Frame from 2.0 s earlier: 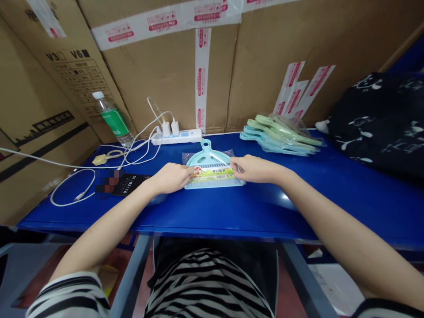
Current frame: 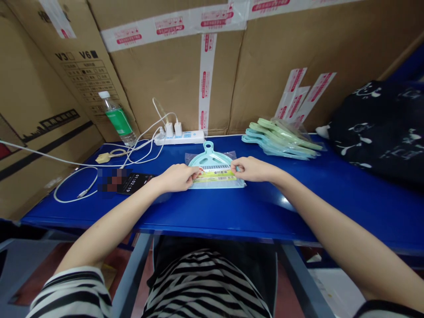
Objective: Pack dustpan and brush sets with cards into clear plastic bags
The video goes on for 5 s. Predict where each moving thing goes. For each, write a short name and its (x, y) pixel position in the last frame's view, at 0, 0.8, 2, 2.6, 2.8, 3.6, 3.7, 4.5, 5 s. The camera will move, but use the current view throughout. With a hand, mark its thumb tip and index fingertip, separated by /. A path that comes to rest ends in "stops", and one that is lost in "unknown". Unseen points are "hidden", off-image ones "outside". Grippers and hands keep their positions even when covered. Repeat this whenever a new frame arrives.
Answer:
left hand: (188, 178)/(192, 181) (197, 175)/(193, 177) (203, 188)/(208, 179) stops
right hand: (236, 175)/(236, 177) (235, 168)/(232, 174) (218, 188)/(210, 177) (219, 179)/(209, 175) (219, 178)/(210, 176) stops

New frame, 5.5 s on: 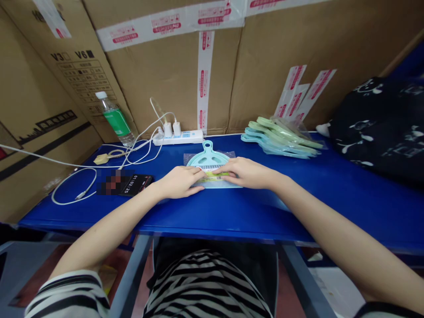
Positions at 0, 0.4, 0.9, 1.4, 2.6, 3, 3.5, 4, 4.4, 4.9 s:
stack of bagged green and blue dustpan sets: (282, 138) (282, 138) (282, 138) (282, 138) (282, 138) (282, 138) (282, 138) (282, 138) (278, 139) (257, 148)
left hand: (202, 188)/(204, 179) (202, 188)/(205, 180) (198, 178)/(193, 180) (194, 174)/(185, 180) (172, 169)/(171, 169) (172, 169)/(171, 168) (171, 168)/(171, 168) (170, 169)/(169, 168) (182, 163)/(182, 163) (199, 192)/(209, 180)
right hand: (221, 178)/(210, 176) (222, 178)/(211, 176) (232, 179)/(224, 179) unknown

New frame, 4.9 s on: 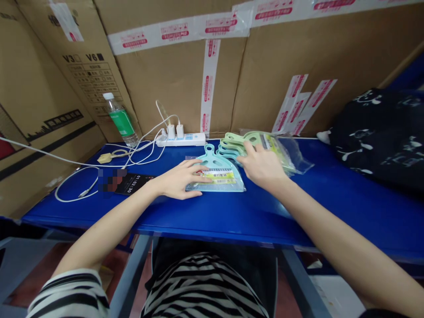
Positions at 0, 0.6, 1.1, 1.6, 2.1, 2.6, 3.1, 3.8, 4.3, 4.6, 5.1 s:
bagged blue dustpan and brush set with card: (213, 172) (201, 170) (191, 170) stops
stack of bagged green and blue dustpan sets: (260, 153) (257, 154) (246, 158) stops
left hand: (201, 194)/(211, 183) (194, 189)/(201, 180) (188, 186)/(191, 181) (212, 196)/(203, 195) (211, 206)/(199, 205) stops
right hand: (241, 160)/(238, 165) (239, 162)/(236, 167) (222, 166)/(217, 167) (213, 180)/(213, 179) (212, 196)/(218, 201) (213, 197)/(218, 200) stops

